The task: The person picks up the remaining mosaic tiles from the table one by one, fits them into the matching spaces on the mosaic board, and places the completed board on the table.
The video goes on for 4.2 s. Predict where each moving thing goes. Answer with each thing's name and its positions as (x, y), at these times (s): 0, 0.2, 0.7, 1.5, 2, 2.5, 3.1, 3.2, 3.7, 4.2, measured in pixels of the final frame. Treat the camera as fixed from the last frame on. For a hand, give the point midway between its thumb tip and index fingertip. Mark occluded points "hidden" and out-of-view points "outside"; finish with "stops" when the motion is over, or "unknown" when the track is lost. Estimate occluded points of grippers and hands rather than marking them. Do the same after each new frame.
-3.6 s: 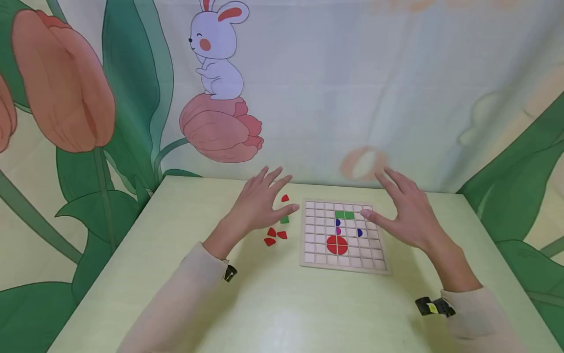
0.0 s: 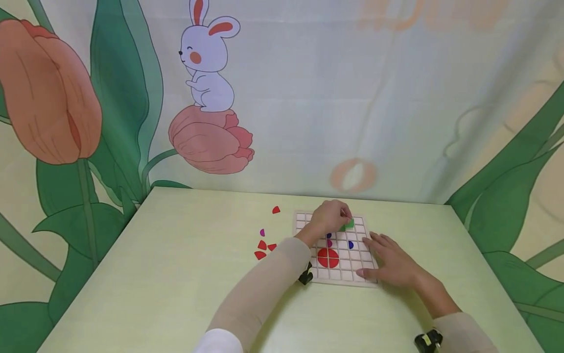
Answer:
left hand: (345, 217) (345, 218) (346, 218) (346, 215) (313, 203) (274, 214) (266, 228) (265, 229) (264, 233) (271, 235)

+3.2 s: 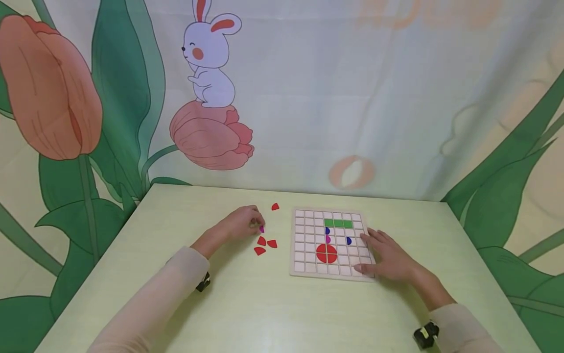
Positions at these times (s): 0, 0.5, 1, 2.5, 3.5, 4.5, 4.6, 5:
magenta semicircle tile: (262, 228) (267, 233) hidden (330, 220) (342, 233) stops
left hand: (265, 225) (263, 229) (270, 231) (325, 216) (339, 226) stops

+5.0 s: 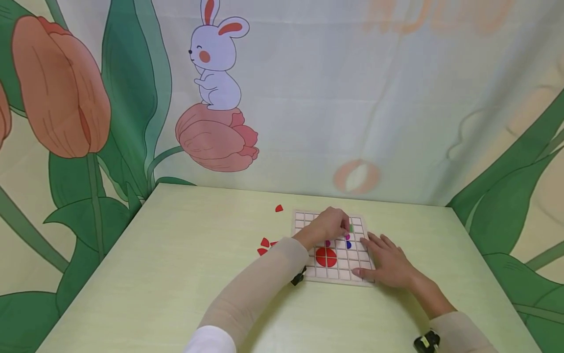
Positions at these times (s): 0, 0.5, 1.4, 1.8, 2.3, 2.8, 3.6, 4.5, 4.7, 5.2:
red quarter-circle tile: (279, 208) (279, 208) (279, 207) (279, 207) (281, 207) (281, 208) (294, 215) (340, 245) (343, 249) (343, 255)
left hand: (343, 228) (321, 210) (280, 205) (280, 206) (282, 206) (281, 207) (293, 209) (335, 236) (337, 240) (337, 245)

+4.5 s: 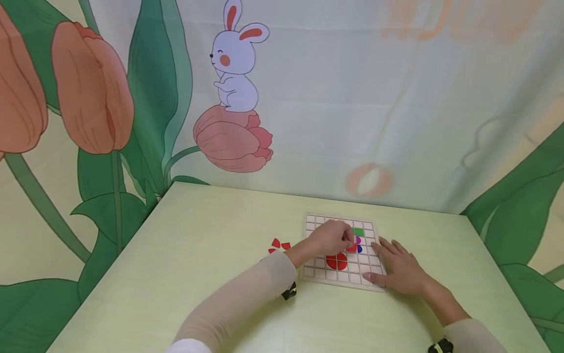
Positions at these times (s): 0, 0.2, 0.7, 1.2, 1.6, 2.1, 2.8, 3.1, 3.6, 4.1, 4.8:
red quarter-circle tile: (352, 248) (354, 253) (354, 259) stops
left hand: (346, 239) (348, 243) (348, 248) (348, 249) (349, 249) (332, 242) (294, 236) (289, 241) stops

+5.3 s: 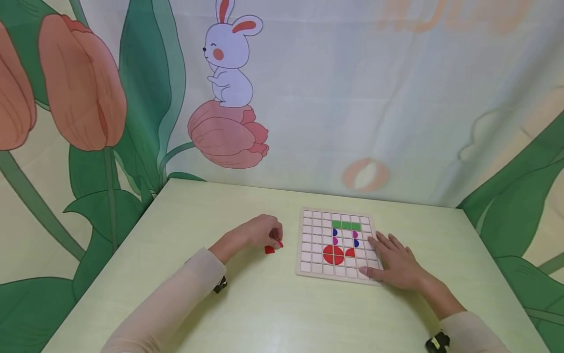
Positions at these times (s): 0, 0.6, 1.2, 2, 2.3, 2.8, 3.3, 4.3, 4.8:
red quarter-circle tile: (279, 243) (282, 243) (323, 238) (359, 246) (359, 249) (360, 254) stops
left hand: (280, 239) (283, 236) (319, 230) (352, 239) (353, 239) (354, 243) (355, 244) (341, 231) (296, 219)

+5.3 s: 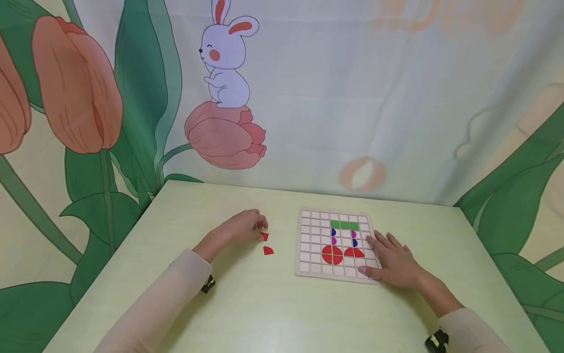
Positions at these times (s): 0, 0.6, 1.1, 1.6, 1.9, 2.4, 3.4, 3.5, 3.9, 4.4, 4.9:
red quarter-circle tile: (264, 236) (266, 236) (275, 233) (321, 237) (341, 244) (350, 252) (350, 260) stops
left hand: (266, 230) (267, 231) (274, 228) (316, 230) (335, 236) (346, 244) (345, 249) stops

